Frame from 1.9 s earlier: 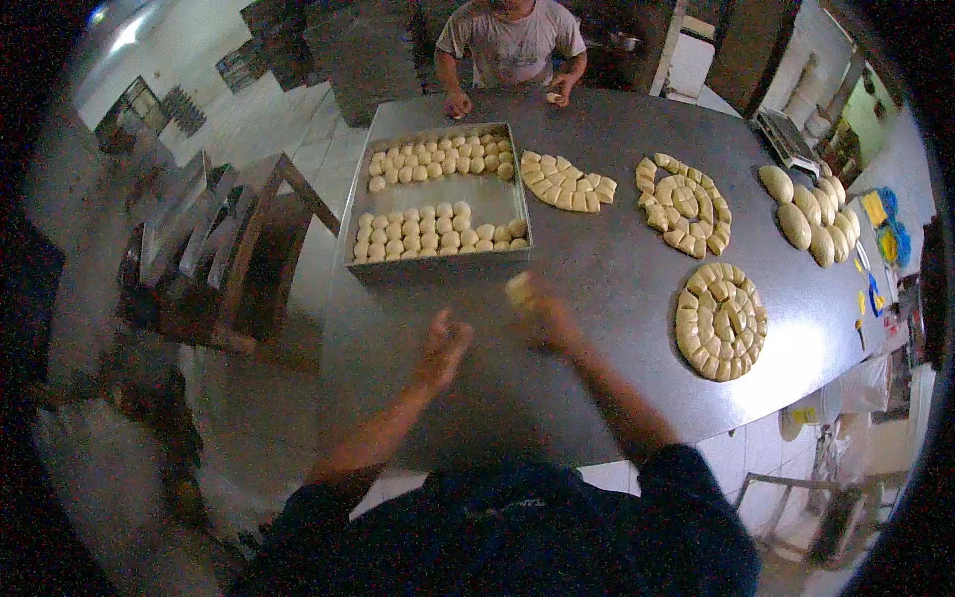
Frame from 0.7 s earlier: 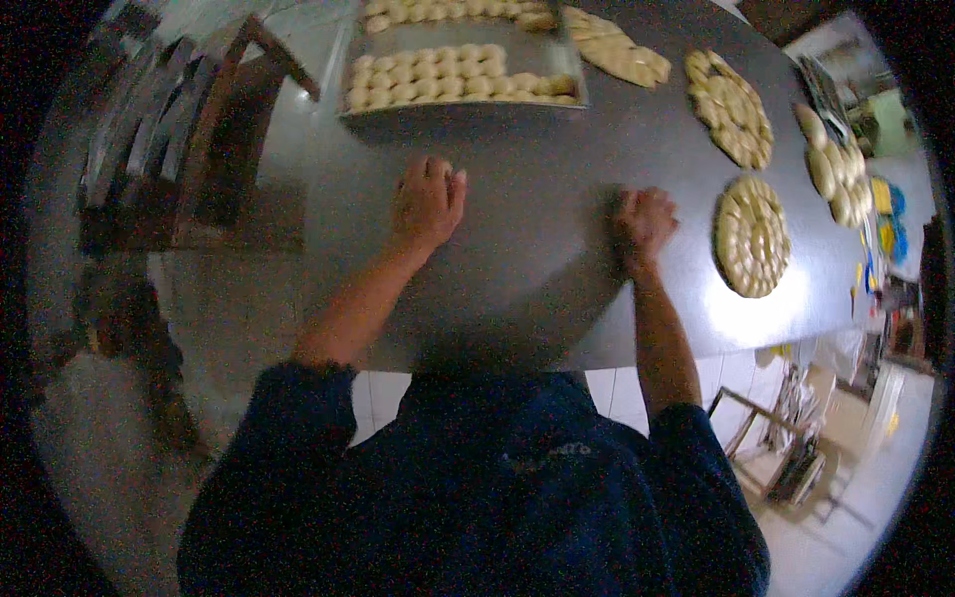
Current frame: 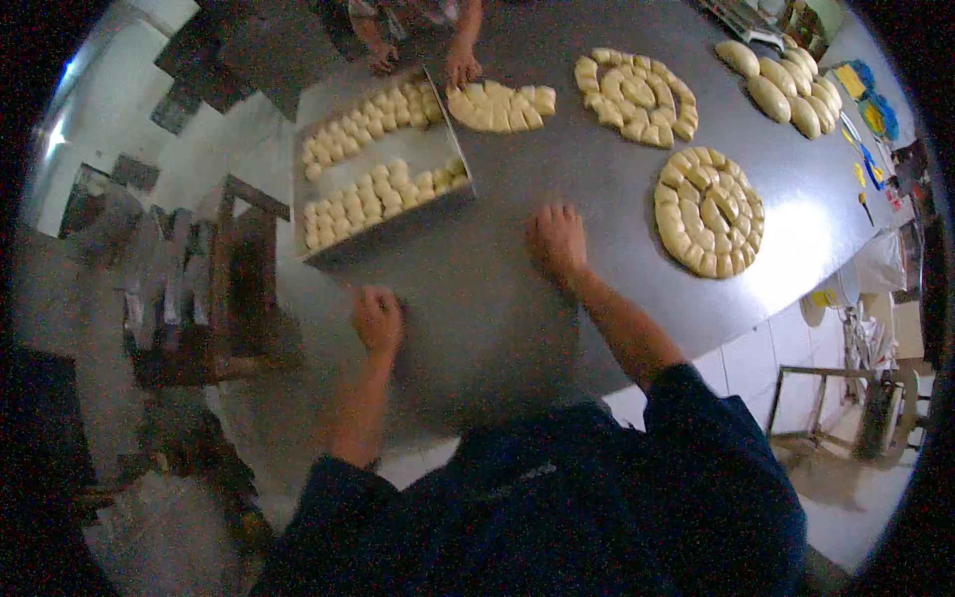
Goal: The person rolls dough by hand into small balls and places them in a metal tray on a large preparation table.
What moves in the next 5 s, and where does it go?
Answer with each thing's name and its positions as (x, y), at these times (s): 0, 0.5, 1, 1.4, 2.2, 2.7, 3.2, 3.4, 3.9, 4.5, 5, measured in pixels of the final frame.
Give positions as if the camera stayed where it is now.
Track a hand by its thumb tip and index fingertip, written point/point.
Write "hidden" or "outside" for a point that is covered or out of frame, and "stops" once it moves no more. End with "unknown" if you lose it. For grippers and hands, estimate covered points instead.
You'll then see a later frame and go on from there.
small dough piece: hidden (562, 296) (421, 259) hidden hidden hidden hidden hidden hidden hidden hidden
small dough piece: hidden (384, 335) (404, 236) hidden hidden hidden hidden hidden hidden hidden hidden
small dough piece: hidden hidden hidden hidden (561, 281) (582, 325) (602, 308) (609, 302) hidden hidden (399, 343)
left hand: (391, 305)/(385, 308) (364, 318)/(335, 305) (350, 287)/(316, 287) (362, 286)/(330, 281) (446, 309)/(438, 289) (399, 345)/(388, 327) (404, 342)/(397, 334) (382, 324)/(376, 317) (384, 330)/(381, 332) (383, 318)/(373, 313) (347, 285)/(326, 280)
right hand: (540, 236)/(547, 229) (550, 264)/(553, 257) (399, 241)/(409, 229) (430, 155)/(435, 130) (560, 287)/(561, 278) (574, 312)/(586, 293) (576, 297)/(593, 281) (600, 278)/(618, 273) (574, 279)/(587, 266) (575, 257)/(584, 248) (388, 336)/(391, 319)

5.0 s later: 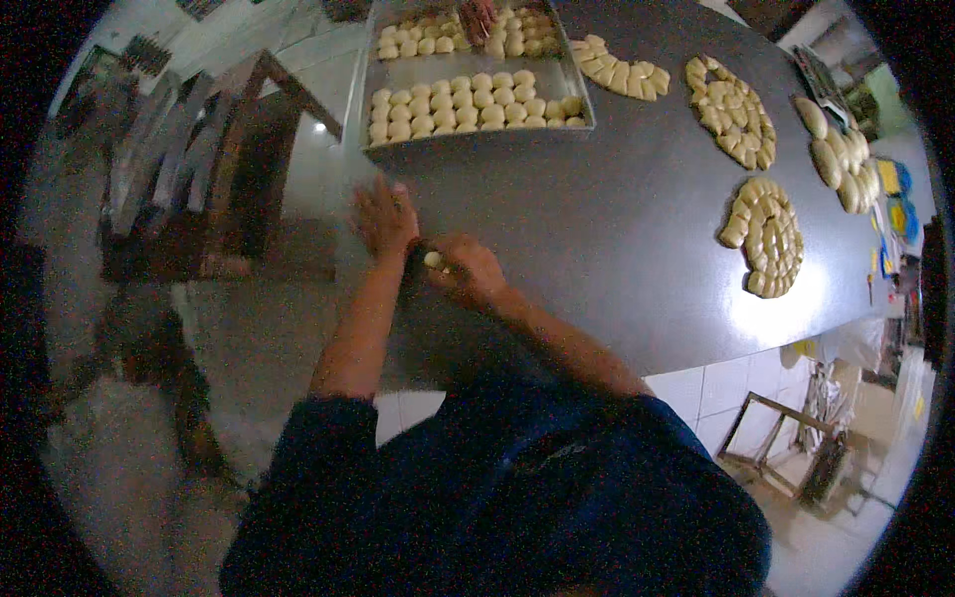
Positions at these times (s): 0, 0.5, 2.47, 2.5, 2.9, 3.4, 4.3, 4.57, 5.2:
small dough piece: hidden hidden (454, 253) (456, 250) hidden hidden (545, 110) hidden hidden
small dough piece: hidden hidden hidden hidden hidden (661, 253) (551, 127) hidden hidden
left hand: (391, 194)/(363, 183) (425, 193)/(388, 172) (462, 238)/(453, 237) (470, 236)/(462, 237) (465, 248)/(455, 246) (429, 258)/(421, 259) (426, 193)/(376, 171) (429, 192)/(376, 171) (429, 250)/(392, 217)
right hand: (439, 263)/(444, 244) (548, 80)/(557, 62) (669, 241)/(676, 242) (662, 241)/(670, 242) (649, 237)/(657, 233) (659, 241)/(665, 237) (540, 115)/(550, 110) (558, 69)/(574, 62) (634, 258)/(638, 252)

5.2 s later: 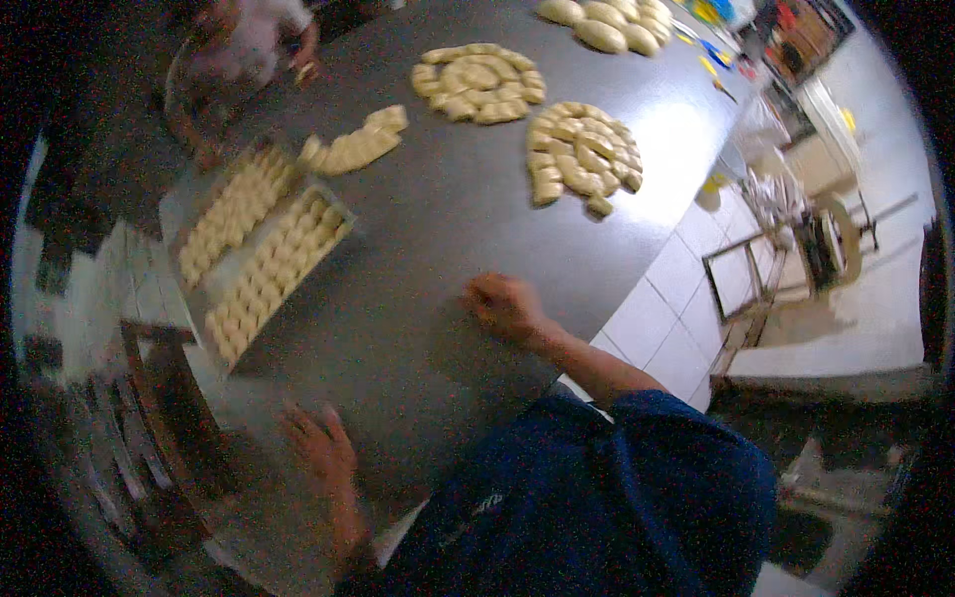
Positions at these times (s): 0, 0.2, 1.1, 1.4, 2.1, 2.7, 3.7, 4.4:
small dough piece: (598, 206) (598, 206) (531, 355) (527, 351) hidden hidden (361, 369) hidden
left hand: (329, 407)/(289, 400) (343, 430)/(303, 424) (365, 442)/(357, 423) (378, 426)/(364, 416) (350, 395)/(346, 398) (334, 371)/(327, 374) (300, 360)/(279, 354) (319, 357)/(280, 343)
right hand: (480, 291)/(479, 284) (598, 230)/(610, 222) (524, 364)/(528, 340) (524, 325)/(531, 314) (505, 267)/(511, 256) (502, 221)/(508, 216) (343, 354)/(351, 347) (306, 184)/(317, 172)

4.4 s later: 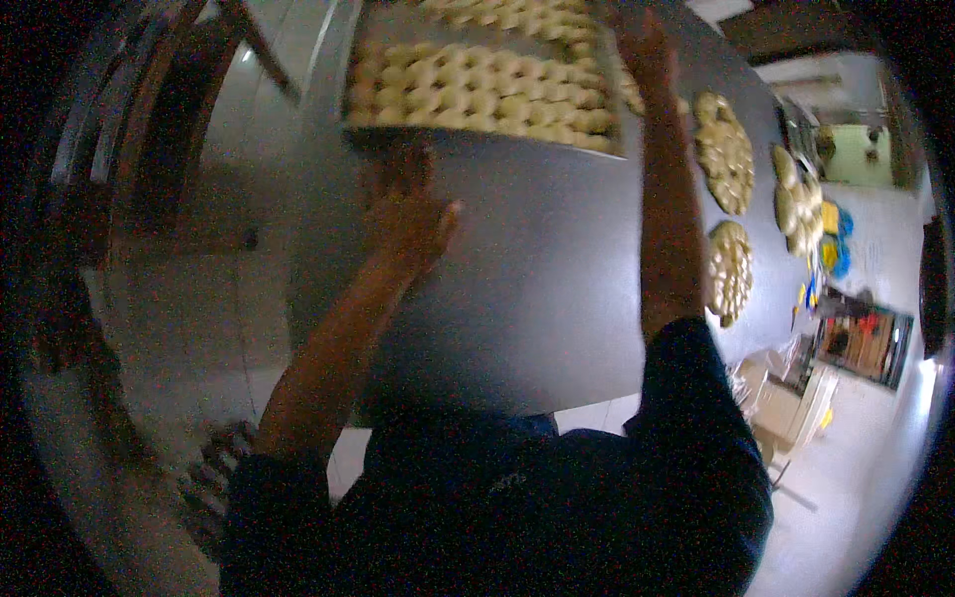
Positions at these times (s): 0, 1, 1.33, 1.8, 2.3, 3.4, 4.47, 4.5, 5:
small dough piece: hidden (578, 345) (594, 331) (612, 315) hidden (522, 135) hidden hidden hidden
left hand: (447, 203)/(419, 150) (440, 265)/(421, 268) (473, 293)/(465, 273) (447, 271)/(440, 262) (451, 214)/(441, 214) (411, 200)/(346, 176) (370, 195)/(315, 166) (373, 192)/(318, 162) (511, 247)/(498, 241)
right hand: (581, 57)/(592, 59) (576, 360)/(584, 337) (562, 289)/(574, 279) (602, 288)/(614, 283) (612, 242)/(620, 236) (529, 114)/(531, 108) (685, 311)/(699, 306) (691, 307)/(706, 302) (584, 303)/(583, 284)

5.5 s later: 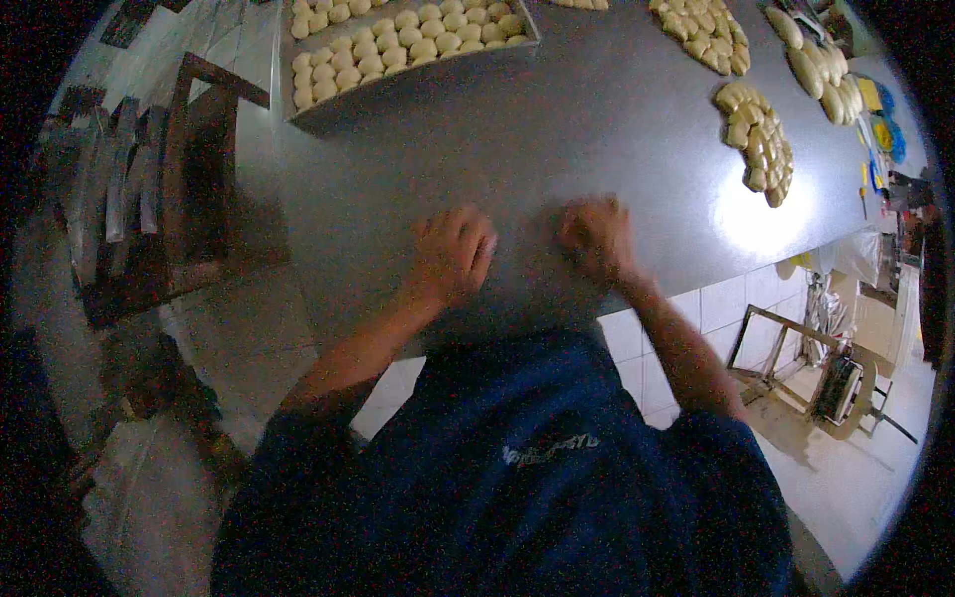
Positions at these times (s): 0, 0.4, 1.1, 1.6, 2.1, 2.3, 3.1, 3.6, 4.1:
small dough piece: hidden hidden hidden hidden (443, 214) (405, 199) hidden hidden hidden
small dough piece: hidden hidden hidden hidden (414, 203) (379, 186) (311, 43) hidden hidden
left hand: (476, 245)/(468, 230) (428, 224)/(424, 215) (404, 202)/(395, 200) (405, 175)/(395, 168) (315, 154)/(268, 164) (325, 150)/(274, 164) (325, 155)/(279, 166) (430, 192)/(377, 163) (446, 200)/(394, 170)
right hand: (583, 235)/(589, 216) (601, 194)/(613, 181) (600, 142)/(604, 135) (628, 125)/(633, 121) (446, 203)/(450, 171) (362, 181)/(376, 175) (317, 42)/(321, 32) (729, 216)/(733, 217) (755, 177)/(747, 183)

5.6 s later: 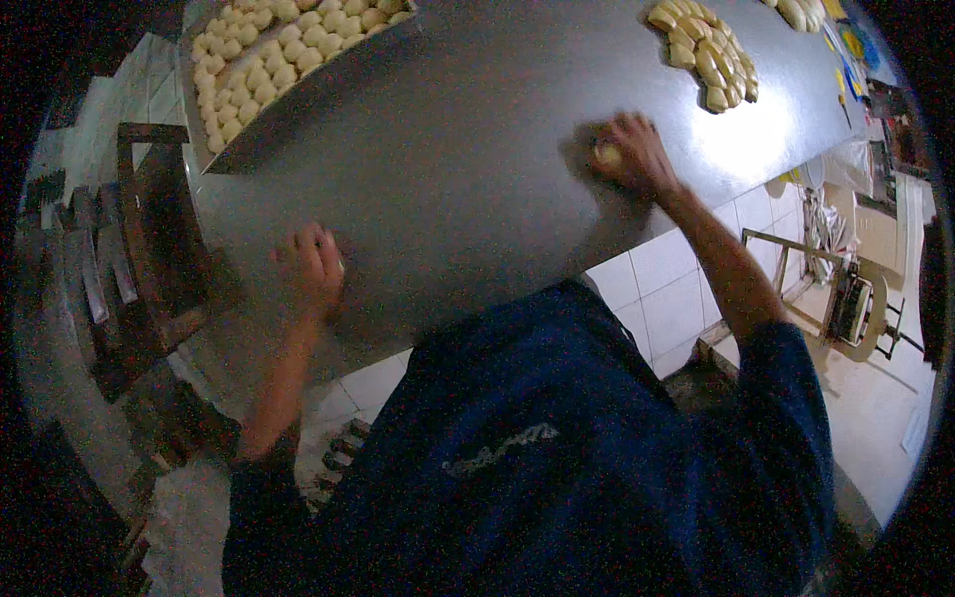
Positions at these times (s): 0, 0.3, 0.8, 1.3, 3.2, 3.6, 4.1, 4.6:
small dough piece: (607, 154) (583, 145) hidden hidden hidden hidden hidden hidden
small dough piece: hidden hidden hidden hidden hidden (721, 96) (585, 91) hidden
left hand: (336, 229)/(329, 221) (337, 243)/(329, 239) (315, 183)/(310, 187) (332, 217)/(325, 219) (268, 204)/(233, 202) (316, 225)/(276, 214) (358, 162)/(363, 183) (358, 233)/(343, 224)
right hand: (579, 150)/(584, 133) (557, 142)/(567, 119) (552, 84)/(556, 70) (569, 105)/(573, 97) (543, 80)/(547, 80) (713, 89)/(721, 102) (554, 118)/(558, 121) (522, 193)/(536, 174)

